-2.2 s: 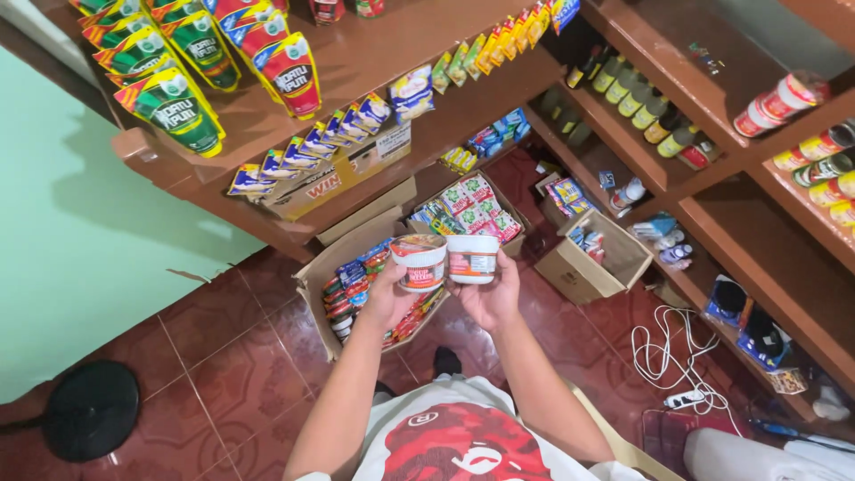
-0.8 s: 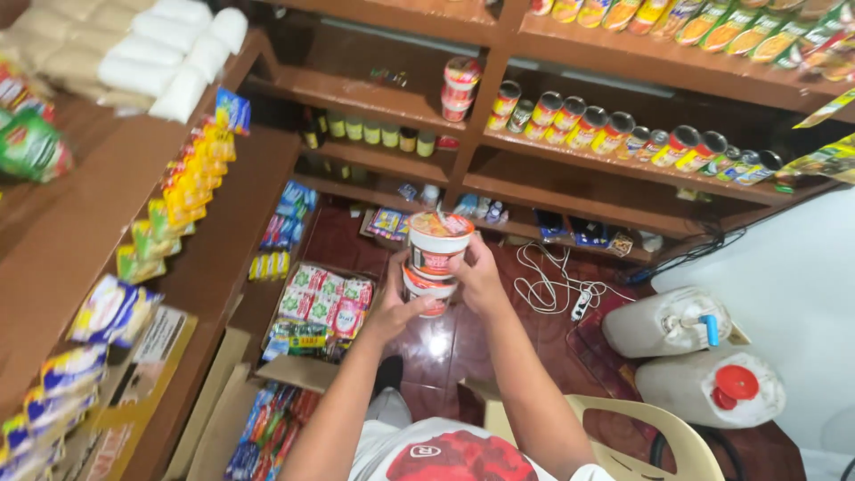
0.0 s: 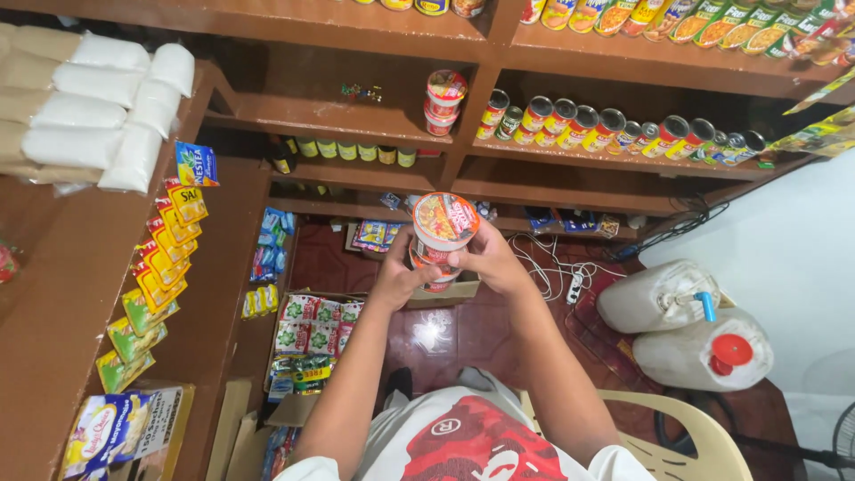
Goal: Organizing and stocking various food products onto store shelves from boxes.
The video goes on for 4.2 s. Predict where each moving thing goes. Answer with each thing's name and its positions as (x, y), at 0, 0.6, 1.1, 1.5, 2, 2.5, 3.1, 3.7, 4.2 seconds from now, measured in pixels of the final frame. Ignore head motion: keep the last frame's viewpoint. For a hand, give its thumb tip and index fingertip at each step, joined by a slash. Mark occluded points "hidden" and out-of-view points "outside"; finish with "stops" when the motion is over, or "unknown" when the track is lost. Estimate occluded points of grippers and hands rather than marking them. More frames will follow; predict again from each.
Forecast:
white and orange instant noodle cup: (444, 227) (467, 176) (460, 152) (433, 108) (383, 79) (387, 75) (389, 77) (390, 75) (391, 71)
white and orange instant noodle cup: (434, 269) (456, 211) (451, 186) (426, 144) (383, 110) (386, 101) (387, 101) (388, 97) (389, 92)
left hand: (439, 272)/(428, 230) (465, 214)/(450, 176) (462, 188)/(440, 156) (434, 139)/(404, 98) (382, 106)/(370, 86) (381, 99)/(374, 75) (383, 97)/(376, 75) (386, 95)/(378, 74) (388, 91)/(379, 70)
right hand: (451, 257)/(446, 214) (481, 203)/(469, 158) (473, 191)/(465, 157) (436, 144)/(443, 107) (383, 106)/(395, 86) (388, 101)/(400, 90) (386, 102)/(396, 97) (409, 104)/(409, 104) (434, 99)/(430, 113)

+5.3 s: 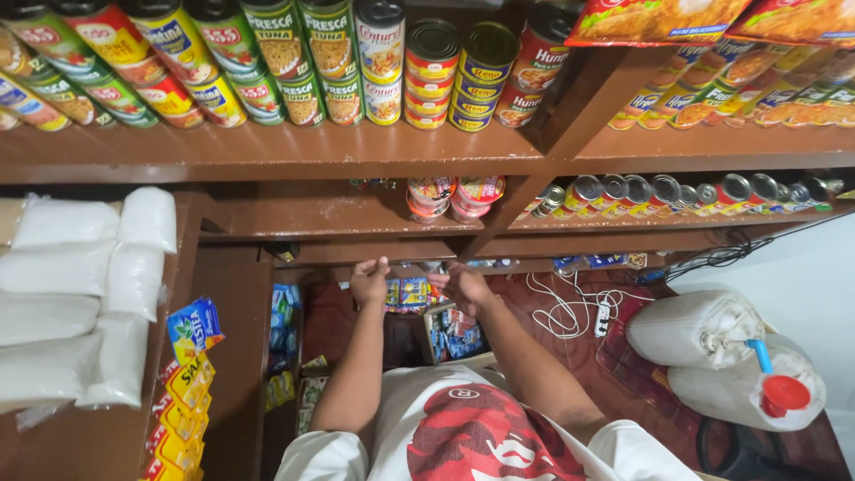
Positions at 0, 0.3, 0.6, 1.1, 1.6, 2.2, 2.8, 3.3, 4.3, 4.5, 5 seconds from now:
left hand: (385, 257)/(377, 259) (429, 263)/(432, 263) (481, 273)/(477, 268) (530, 301)/(517, 286) (452, 378)/(484, 379) outside outside outside outside outside outside
right hand: (453, 267)/(443, 262) (431, 271)/(414, 268) (482, 253)/(458, 252) (514, 295)/(506, 284) (500, 334)/(488, 341) (441, 433)/(418, 468) outside outside outside outside outside

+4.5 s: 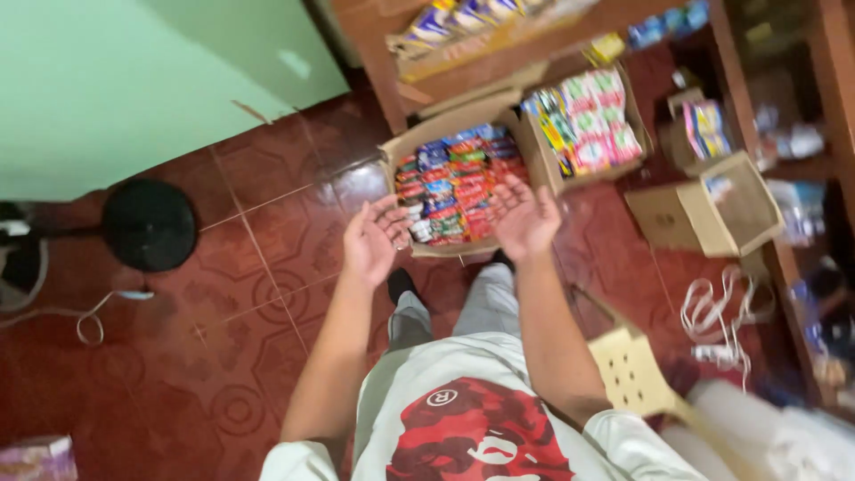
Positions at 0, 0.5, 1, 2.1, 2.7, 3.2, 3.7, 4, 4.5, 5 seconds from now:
instant noodle cup with dark orange lid: hidden hidden hidden hidden hidden hidden (412, 204) (413, 202) (425, 177) (431, 167)
instant noodle cup with dark orange lid: hidden hidden (407, 229) (405, 238) (409, 246) (404, 238) (409, 239) (407, 234) (436, 203) (443, 192)
left hand: (365, 204)/(394, 200) (387, 215)/(396, 214) (410, 206)/(410, 203) (408, 213)/(405, 195) (408, 216)/(409, 194) (418, 210)/(408, 180) (421, 207)/(412, 176) (421, 206)/(415, 177) (423, 181)/(423, 152) (421, 168)/(426, 149)
right hand: (547, 187)/(513, 180) (456, 222)/(443, 221) (412, 227)/(412, 212) (409, 236)/(405, 227) (401, 250)/(400, 230) (400, 240)/(407, 222) (403, 247)/(414, 225) (401, 245)/(413, 229) (439, 207)/(439, 195) (453, 177)/(447, 172)

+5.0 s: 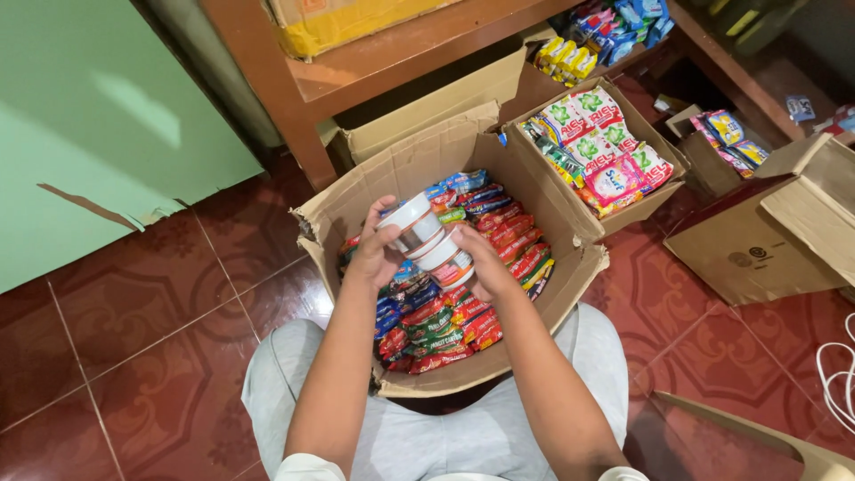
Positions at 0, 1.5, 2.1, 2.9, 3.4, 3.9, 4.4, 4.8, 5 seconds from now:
instant noodle cup with dark orange lid: (412, 224) (415, 212) (495, 207) outside hidden hidden outside outside outside
instant noodle cup with dark orange lid: (445, 262) (443, 253) (512, 266) outside hidden hidden outside outside outside
left hand: (395, 228)/(396, 198) (418, 228)/(417, 200) (468, 211)/(484, 186) unknown
right hand: (455, 232)/(441, 227) (463, 220)/(436, 219) (569, 223)/(533, 184) unknown

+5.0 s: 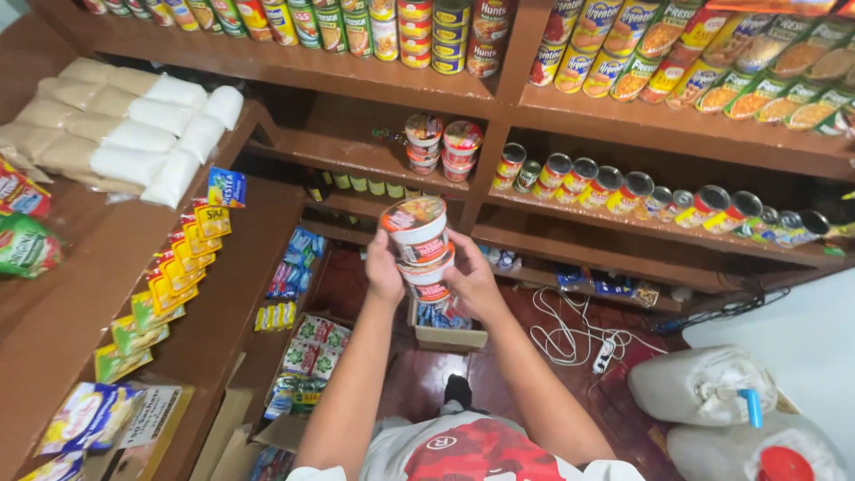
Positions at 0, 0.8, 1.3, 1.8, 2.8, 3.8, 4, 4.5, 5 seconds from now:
instant noodle cup with dark orange lid: (418, 231) (415, 163) (386, 133) (381, 131) (374, 127) (329, 106) stops
instant noodle cup with dark orange lid: (429, 278) (414, 210) (386, 170) (384, 163) (379, 156) (337, 138) stops
handful of small wrapped candies: (386, 135) (386, 135) (386, 135) (386, 135) hidden hidden hidden (370, 140) (361, 142)
left hand: (382, 232)/(406, 211) (389, 169)/(401, 146) (384, 175)/(372, 147) (385, 167)/(378, 149) (383, 154)/(372, 131) (333, 157)/(312, 154) (337, 174)/(327, 173) (351, 194)/(361, 191) (358, 203)/(360, 189)
right hand: (449, 270)/(444, 233) (412, 219)/(419, 175) (379, 174)/(397, 140) (382, 164)/(398, 142) (379, 168)/(391, 144) (371, 136)/(393, 132) (365, 124)/(381, 119) (365, 135)/(364, 135) (357, 141)/(353, 134)

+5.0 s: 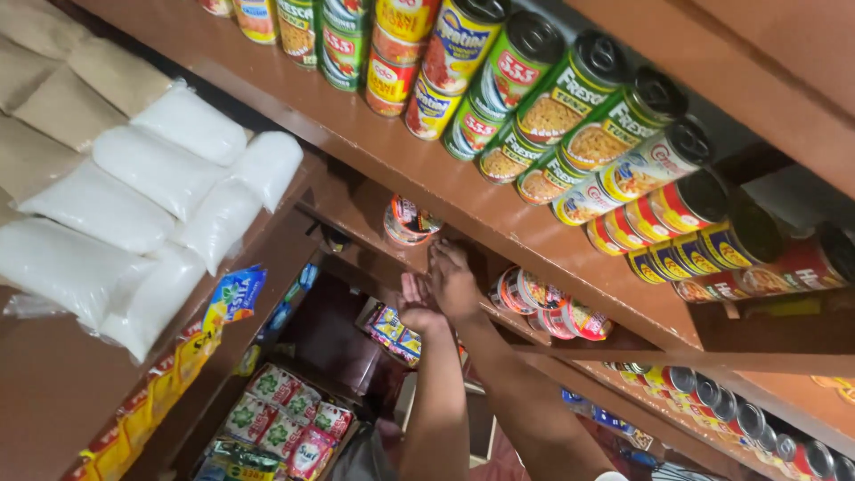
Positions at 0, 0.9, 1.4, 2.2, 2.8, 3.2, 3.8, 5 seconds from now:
instant noodle cup with dark orange lid: (415, 216) (415, 216) (415, 216) (426, 215) (499, 265) (502, 266) (502, 253) (502, 253)
instant noodle cup with dark orange lid: (405, 231) (405, 231) (405, 231) (416, 229) (480, 273) (481, 275) (483, 263) (483, 263)
handful of small wrapped candies: (438, 257) (439, 304) (409, 309) (389, 233) (452, 274) (459, 278) (452, 277) hidden
left hand: (397, 295)/(405, 273) (412, 294)/(416, 269) (381, 295)/(395, 294) (394, 204)/(390, 219) (463, 242)/(455, 261) (470, 242)/(462, 262) (462, 240)/(455, 261) outside
right hand: (434, 258)/(432, 246) (457, 308)/(452, 278) (438, 299)/(450, 278) (413, 239)/(439, 215) (482, 274)/(511, 260) (483, 286)/(524, 275) (476, 304)/(511, 288) outside

